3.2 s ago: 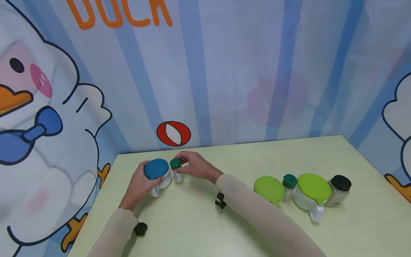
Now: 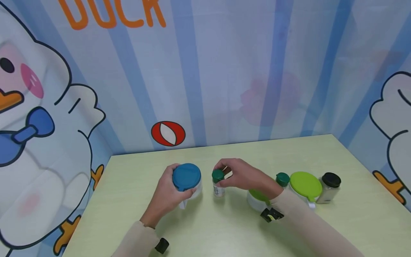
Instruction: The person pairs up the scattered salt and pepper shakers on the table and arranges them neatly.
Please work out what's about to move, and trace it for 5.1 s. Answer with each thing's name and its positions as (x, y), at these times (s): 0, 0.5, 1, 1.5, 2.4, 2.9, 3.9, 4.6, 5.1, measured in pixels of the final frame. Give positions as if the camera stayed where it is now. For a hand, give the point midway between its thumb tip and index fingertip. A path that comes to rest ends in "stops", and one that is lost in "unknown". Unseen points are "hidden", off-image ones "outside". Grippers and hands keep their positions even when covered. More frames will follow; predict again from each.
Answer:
white jar with blue lid and handle: (187, 182) (195, 186) (201, 190) (207, 193) (217, 197) stops
small shaker with dark green cap: (218, 182) (225, 185) (231, 189) (233, 189) (236, 189) (237, 189) (237, 191) stops
left hand: (188, 172) (195, 175) (201, 179) (207, 181) (217, 186) stops
right hand: (213, 176) (220, 178) (225, 181) (229, 181) (230, 180) (231, 181) (232, 182) stops

